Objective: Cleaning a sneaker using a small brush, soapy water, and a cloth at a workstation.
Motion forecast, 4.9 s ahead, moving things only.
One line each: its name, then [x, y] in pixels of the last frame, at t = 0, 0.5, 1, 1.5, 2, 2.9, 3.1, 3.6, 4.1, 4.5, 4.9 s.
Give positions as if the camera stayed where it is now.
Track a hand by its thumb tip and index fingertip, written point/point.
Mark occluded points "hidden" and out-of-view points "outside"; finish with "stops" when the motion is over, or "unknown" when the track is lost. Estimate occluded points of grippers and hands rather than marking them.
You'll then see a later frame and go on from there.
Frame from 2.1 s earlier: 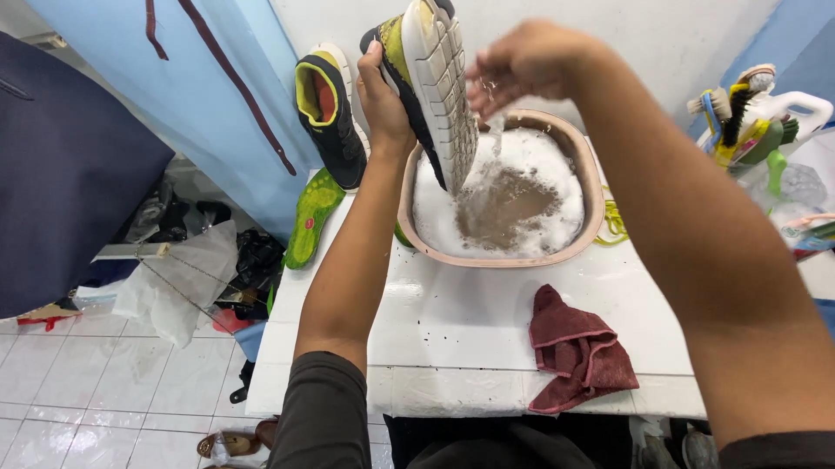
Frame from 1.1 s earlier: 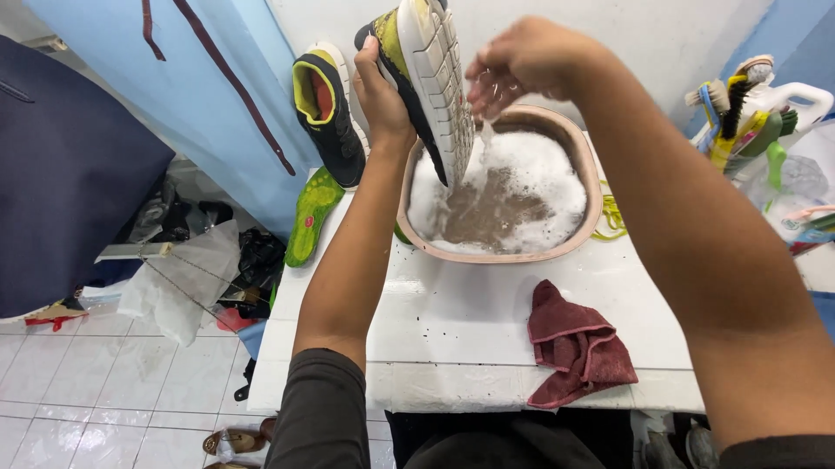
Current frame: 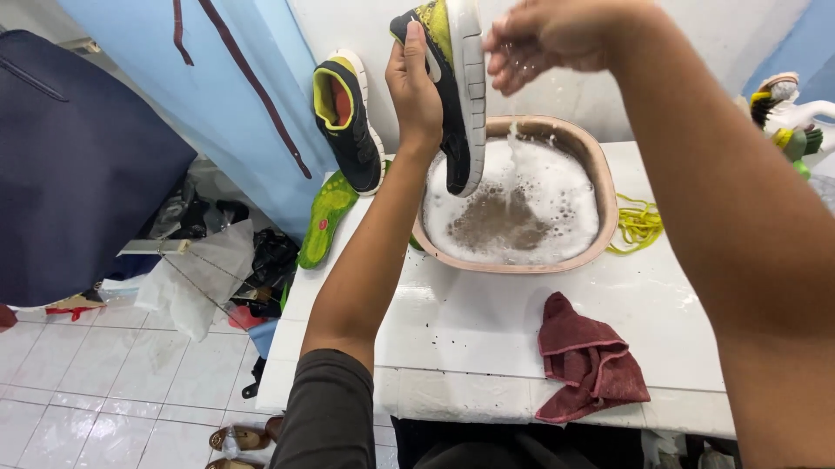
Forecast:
black and lime sneaker with white sole: [454, 89] [462, 85] [468, 83] [471, 74] [490, 77] [464, 89] [470, 87] [468, 92] [470, 91] [470, 86] [468, 99]
left hand: [409, 33]/[429, 19] [413, 24]/[438, 9] [413, 23]/outside [410, 4]/outside [416, 0]/[445, 6] [386, 27]/[433, 15] [388, 27]/[422, 22] [396, 27]/[410, 15] [395, 26]/[406, 12] [395, 28]/[448, 18] [399, 36]/[444, 32]
right hand: [496, 24]/[487, 53] [463, 9]/outside [472, 131]/[505, 67] [496, 204]/[503, 154] [518, 188]/[527, 154] [501, 200]/[537, 148] [515, 195]/[536, 149] [517, 201]/[515, 161] [530, 194]/[520, 160] [533, 177]/[526, 165] [521, 186]/[538, 148]

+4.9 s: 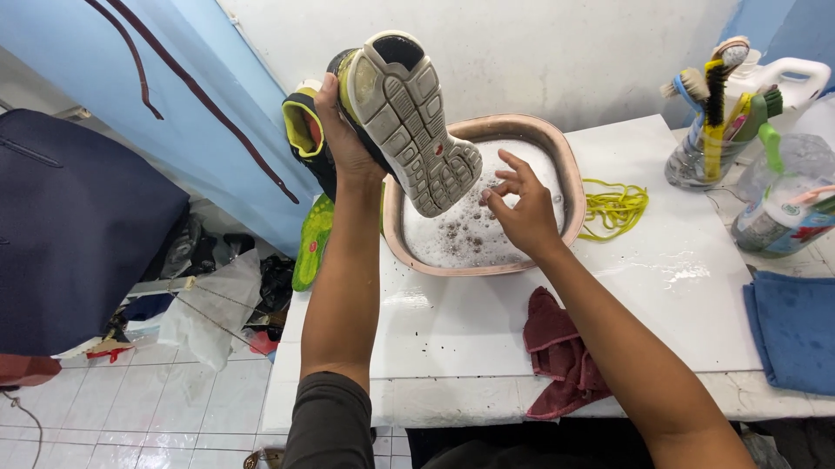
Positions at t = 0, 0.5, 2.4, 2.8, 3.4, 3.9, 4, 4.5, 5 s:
black and lime sneaker with white sole: [404, 122] [387, 132] [330, 200] [324, 200] [341, 208] [422, 236] [404, 240] [405, 283] [432, 321]
maroon cloth: [561, 358] [561, 358] [514, 360] [440, 296] [461, 426] [476, 311] [489, 261] [511, 353] [477, 363]
left hand: [326, 76]/[369, 64] [313, 86]/[362, 73] [213, 167]/[240, 168] [204, 170]/[233, 174] [252, 166]/[286, 149] [377, 203]/[411, 184] [345, 202]/[381, 176] [361, 248]/[387, 230] [400, 293]/[415, 287]
right hand: [486, 193]/[499, 154] [524, 201]/[522, 152] [529, 371]/[520, 348] [408, 308]/[419, 290] [469, 403]/[470, 394] [451, 242]/[449, 242] [437, 288]/[444, 287] [529, 329]/[535, 320] [467, 369]/[488, 349]

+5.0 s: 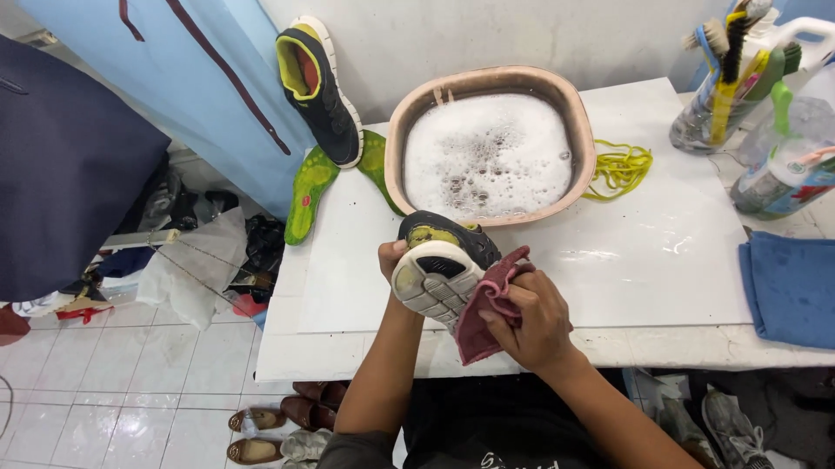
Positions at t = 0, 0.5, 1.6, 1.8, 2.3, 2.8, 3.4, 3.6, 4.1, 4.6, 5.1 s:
black and lime sneaker with white sole: [441, 267] [419, 272] [384, 298] [282, 293] [334, 279] [476, 298] [509, 274] [509, 269] [521, 268] [488, 279] [481, 274]
maroon cloth: [489, 306] [472, 302] [637, 309] [582, 269] [442, 384] [625, 313] [536, 316] [509, 317] [456, 308] [543, 304] [601, 308]
left hand: [409, 239]/[424, 233] [393, 233]/[406, 237] [340, 253]/[352, 268] [141, 267]/[197, 300] [271, 295]/[266, 296] [384, 280]/[388, 289] [467, 242]/[462, 258] [452, 235]/[449, 253] [454, 246]/[443, 262] [429, 254]/[419, 268] [424, 264]/[407, 266]
right hand: [481, 310]/[502, 292] [472, 295]/[479, 284] [644, 287]/[666, 280] [577, 298]/[586, 280] [455, 375]/[450, 367] [643, 311]/[663, 297] [529, 321]/[535, 303] [521, 323]/[521, 299] [462, 325]/[459, 310] [564, 306]/[558, 296] [606, 287]/[614, 278]

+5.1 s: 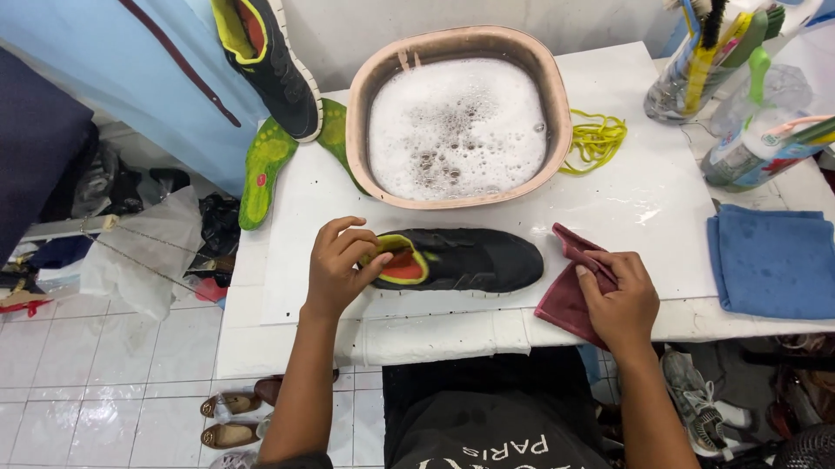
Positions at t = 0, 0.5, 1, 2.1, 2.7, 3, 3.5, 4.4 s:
black and lime sneaker with white sole: [454, 261] [447, 272] [447, 272] [455, 253] [478, 250] [469, 249] [471, 244] [476, 255]
maroon cloth: [577, 289] [579, 292] [573, 290] [545, 337] [483, 284] [487, 341] [444, 295] [401, 419]
left hand: [392, 254]/[374, 256] outside unknown
right hand: [582, 268]/[589, 258] [587, 270]/[592, 256] [584, 272]/[590, 258] [565, 304]/[567, 308] [466, 306]/[468, 300] [498, 310]/[502, 306] [434, 311]/[432, 305] [408, 397]/[401, 398]

